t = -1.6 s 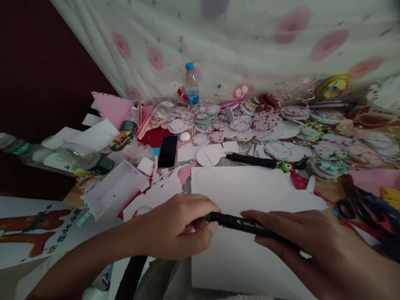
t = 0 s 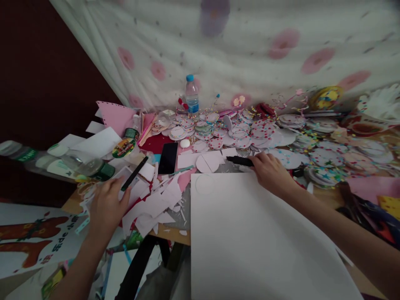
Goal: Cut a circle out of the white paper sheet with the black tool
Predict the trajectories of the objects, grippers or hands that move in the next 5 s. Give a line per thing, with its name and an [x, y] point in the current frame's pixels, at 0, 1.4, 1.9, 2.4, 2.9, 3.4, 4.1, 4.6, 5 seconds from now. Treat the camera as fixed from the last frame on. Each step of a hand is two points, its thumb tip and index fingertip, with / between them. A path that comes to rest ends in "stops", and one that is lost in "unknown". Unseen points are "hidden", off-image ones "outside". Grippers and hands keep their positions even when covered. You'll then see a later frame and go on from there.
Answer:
black utility knife: [249, 163] outside [395, 259] [320, 230] [282, 212] [252, 197] [239, 207] [231, 210] [224, 214]
large white paper sheet: [256, 238] [222, 250] [261, 282] [265, 276] [269, 256] [260, 236] [263, 234] stops
left hand: [130, 187]/[125, 176] [143, 243]/[140, 219] [193, 272]/[187, 250] [206, 257]/[209, 253] [217, 249]/[210, 268] [208, 241]/[205, 248] [241, 248]/[238, 221] [233, 241]/[236, 225] [233, 241]/[235, 224]
right hand: [255, 165]/[249, 159] outside [369, 260]/[361, 253] [318, 235]/[309, 209] unknown

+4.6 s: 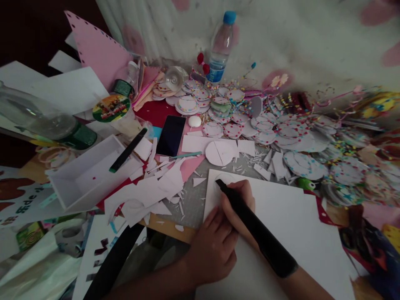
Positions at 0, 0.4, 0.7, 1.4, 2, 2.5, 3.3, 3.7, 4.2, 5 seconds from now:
black utility knife: [256, 227] [244, 229] [239, 228] [240, 233] [250, 239] [260, 234] [268, 232] [272, 233] [279, 237] hidden
left hand: [236, 248]/[241, 230] [237, 248]/[241, 230] [237, 249]/[243, 229] [238, 249]/[242, 229] [236, 248]/[238, 236] [236, 249]/[239, 232] [236, 249]/[240, 229] [236, 251]/[240, 231] [236, 252]/[240, 232] [221, 231]/[230, 217]
right hand: [223, 193]/[230, 189] [218, 196]/[226, 191] [216, 199]/[224, 198] [217, 198]/[221, 196] [220, 206]/[224, 202] [228, 209]/[226, 205] [232, 210]/[231, 208] [235, 211]/[238, 215] [240, 213]/[241, 218] unknown

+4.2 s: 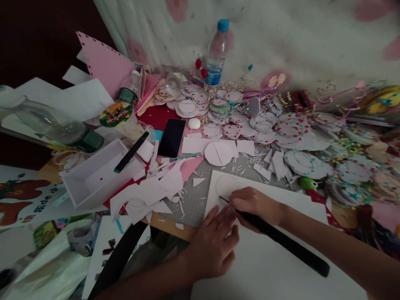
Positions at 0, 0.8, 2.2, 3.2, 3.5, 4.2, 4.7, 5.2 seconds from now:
black utility knife: [275, 234] hidden outside outside [359, 296] [287, 289] [250, 284] [249, 290]
large white paper sheet: [270, 247] [270, 247] [278, 279] [299, 203] [277, 204] [281, 203] stops
left hand: [235, 250]/[239, 230] [218, 229]/[227, 215] [225, 219]/[222, 207] [248, 249]/[232, 233] [214, 240]/[212, 254] [195, 252]/[209, 239] [199, 248]/[207, 240] [199, 252]/[207, 241]

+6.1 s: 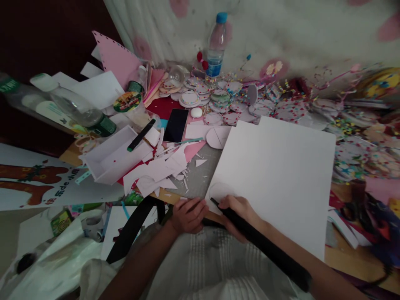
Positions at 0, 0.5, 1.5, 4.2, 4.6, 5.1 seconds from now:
black utility knife: [260, 242] [261, 243] [260, 245] outside [374, 208] [270, 147]
large white paper sheet: [277, 179] [277, 179] [277, 179] [247, 226] [253, 227] [260, 224]
left hand: [203, 223]/[208, 210] [201, 219]/[210, 209] [202, 220]/[209, 210] [209, 162]/[202, 149] [234, 205]/[231, 175] [241, 205]/[237, 175]
right hand: [226, 217]/[224, 213] [227, 217]/[225, 212] [230, 219]/[233, 226] outside [303, 176]/[307, 166] [239, 144]/[237, 146]

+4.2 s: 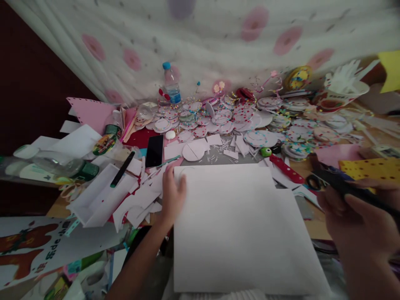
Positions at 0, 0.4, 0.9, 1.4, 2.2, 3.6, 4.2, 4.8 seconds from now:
black utility knife: [356, 192] [305, 178] [228, 151] [223, 150] [220, 146] [222, 148] [225, 147] [229, 146]
large white paper sheet: [236, 227] [246, 225] [251, 221] stops
left hand: [185, 177]/[178, 167] [219, 209]/[210, 183] [224, 208]/[214, 181] stops
right hand: [327, 189]/[354, 185] [256, 167]/[259, 158] [205, 155]/[206, 156] [203, 157]/[206, 156] [201, 157]/[206, 160] [202, 157]/[210, 160] [203, 156]/[212, 159] [207, 155]/[215, 159]

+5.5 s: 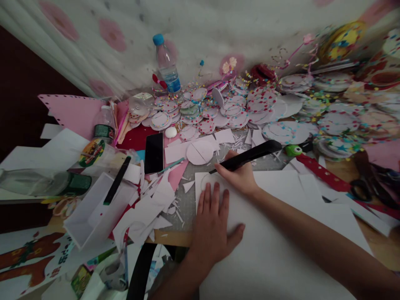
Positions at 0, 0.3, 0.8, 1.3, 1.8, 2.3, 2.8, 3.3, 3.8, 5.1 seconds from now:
black utility knife: [248, 156] [248, 156] [253, 160] [254, 166] [258, 172] [262, 172] [265, 178] [265, 190] [264, 194] [267, 208]
right hand: [215, 164]/[229, 169] [217, 164]/[230, 169] [219, 163]/[232, 169] [220, 172]/[226, 173] [223, 173]/[218, 176] [225, 173]/[221, 176] [225, 173]/[222, 178] [225, 175]/[223, 178] [225, 180]/[224, 183] [229, 188]/[226, 186]

